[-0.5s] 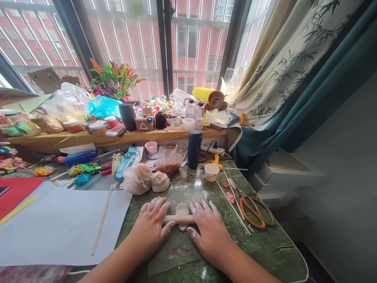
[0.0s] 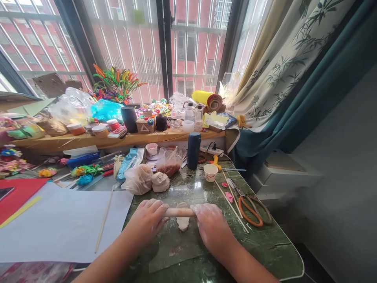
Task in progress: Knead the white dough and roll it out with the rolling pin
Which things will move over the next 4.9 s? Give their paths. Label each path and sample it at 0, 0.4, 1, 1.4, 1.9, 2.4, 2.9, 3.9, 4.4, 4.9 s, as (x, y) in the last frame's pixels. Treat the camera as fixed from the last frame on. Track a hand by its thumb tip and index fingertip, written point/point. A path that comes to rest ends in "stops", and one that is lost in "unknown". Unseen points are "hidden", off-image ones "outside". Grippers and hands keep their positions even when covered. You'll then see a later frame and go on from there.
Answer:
wooden rolling pin: (179, 212) (179, 230) (180, 217) (180, 220) (179, 202) (184, 205) (183, 206) (182, 210) (165, 200) (165, 198)
left hand: (165, 220)/(168, 215) (166, 237)/(173, 225) (171, 206)/(169, 199) (172, 223)/(165, 221) (172, 206)/(168, 203) (174, 223)/(173, 198) (174, 226)/(173, 199) (171, 228)/(174, 210) (155, 209)/(158, 203) (155, 208)/(158, 202)
right hand: (201, 221)/(190, 211) (200, 241)/(188, 225) (187, 210)/(187, 195) (191, 223)/(190, 209) (190, 207)/(185, 195) (192, 224)/(187, 201) (190, 227)/(186, 204) (194, 241)/(189, 213) (191, 244)/(189, 211) (170, 226)/(176, 203)

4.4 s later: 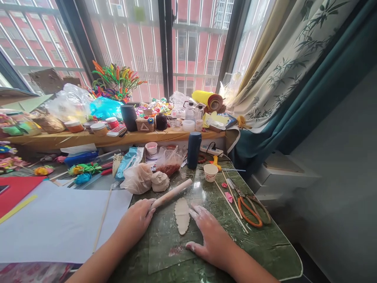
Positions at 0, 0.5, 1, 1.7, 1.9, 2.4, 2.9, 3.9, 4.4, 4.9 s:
small piece of white dough: (182, 215) (177, 215) (176, 217) (177, 219) (178, 219) (179, 222) (180, 224) (182, 230) (183, 234) (184, 238)
right hand: (190, 243)/(189, 209) (169, 225)/(175, 202) (171, 223)/(175, 206) (174, 223)/(176, 217) (174, 224)/(176, 216) (173, 237)/(174, 211) (175, 232)/(178, 211) (175, 238)/(177, 220) (180, 233)/(181, 233) (181, 246)/(183, 239)

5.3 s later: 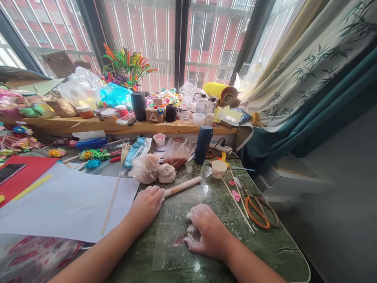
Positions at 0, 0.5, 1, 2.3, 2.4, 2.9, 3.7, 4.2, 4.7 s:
small piece of white dough: (192, 230) (195, 226) (196, 224) (200, 197) (203, 203) (204, 193) (204, 192) (197, 206) (199, 209)
left hand: (161, 200)/(164, 195) (184, 212)/(194, 199) (185, 212)/(194, 200) (184, 212)/(193, 199) (184, 212)/(193, 199) (184, 211)/(193, 199) (184, 210)/(193, 199) (184, 210)/(193, 199) (179, 206)/(189, 201)
right hand: (188, 244)/(188, 225) (190, 234)/(198, 206) (195, 226)/(196, 207) (197, 203)/(198, 195) (197, 205)/(200, 195) (202, 196)/(203, 196) (204, 194)/(204, 195) (198, 210)/(196, 209) (197, 210)/(199, 209)

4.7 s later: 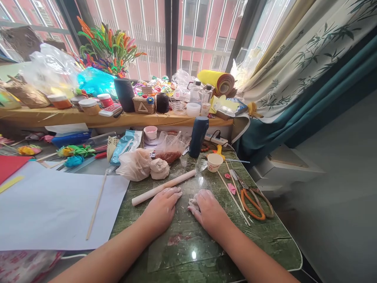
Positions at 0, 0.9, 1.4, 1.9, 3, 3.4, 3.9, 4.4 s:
small piece of white dough: (193, 204) (196, 210) (209, 194) (214, 199) (206, 200) (203, 200) hidden hidden
left hand: (173, 203)/(183, 197) (174, 203)/(182, 198) (175, 203)/(182, 198) (175, 204)/(184, 198) (176, 204)/(183, 198) (183, 204)/(189, 201) (204, 211)/(212, 206) (191, 242)/(201, 235)
right hand: (191, 206)/(194, 205) (195, 211)/(193, 211) (208, 189)/(207, 191) (218, 179)/(217, 194) (196, 204)/(191, 185) (218, 186)/(211, 176) (211, 195)/(202, 183) (215, 200)/(203, 185)

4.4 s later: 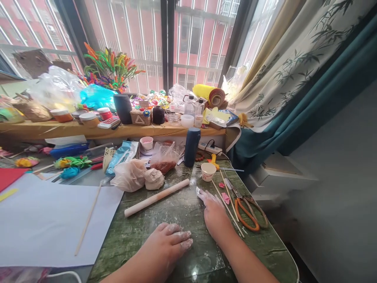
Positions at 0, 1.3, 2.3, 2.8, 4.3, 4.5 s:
left hand: (182, 255)/(192, 247) (191, 202)/(190, 205) (186, 196)/(188, 192) unknown
right hand: (209, 210)/(197, 194) (204, 208)/(196, 194) (204, 208)/(195, 195) (203, 205)/(197, 192) (205, 203)/(201, 189) (208, 202)/(201, 189)

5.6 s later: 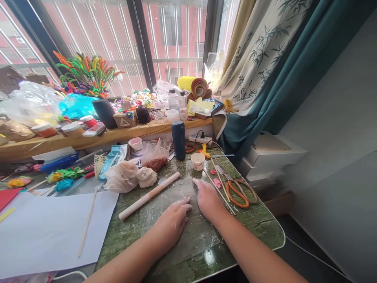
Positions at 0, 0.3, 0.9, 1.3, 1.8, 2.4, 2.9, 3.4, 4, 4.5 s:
small piece of white dough: hidden (180, 199) (186, 201) (186, 198) (191, 215) (159, 234) (170, 236) (182, 195) (187, 194) (191, 191)
left hand: (184, 219)/(192, 210) (184, 200)/(186, 186) (189, 206)/(192, 199) (188, 205)/(191, 193) (189, 219)/(196, 211) (160, 238)/(166, 222) (169, 241)/(180, 228) (184, 203)/(188, 191) (189, 200)/(194, 190) (191, 198)/(194, 186)

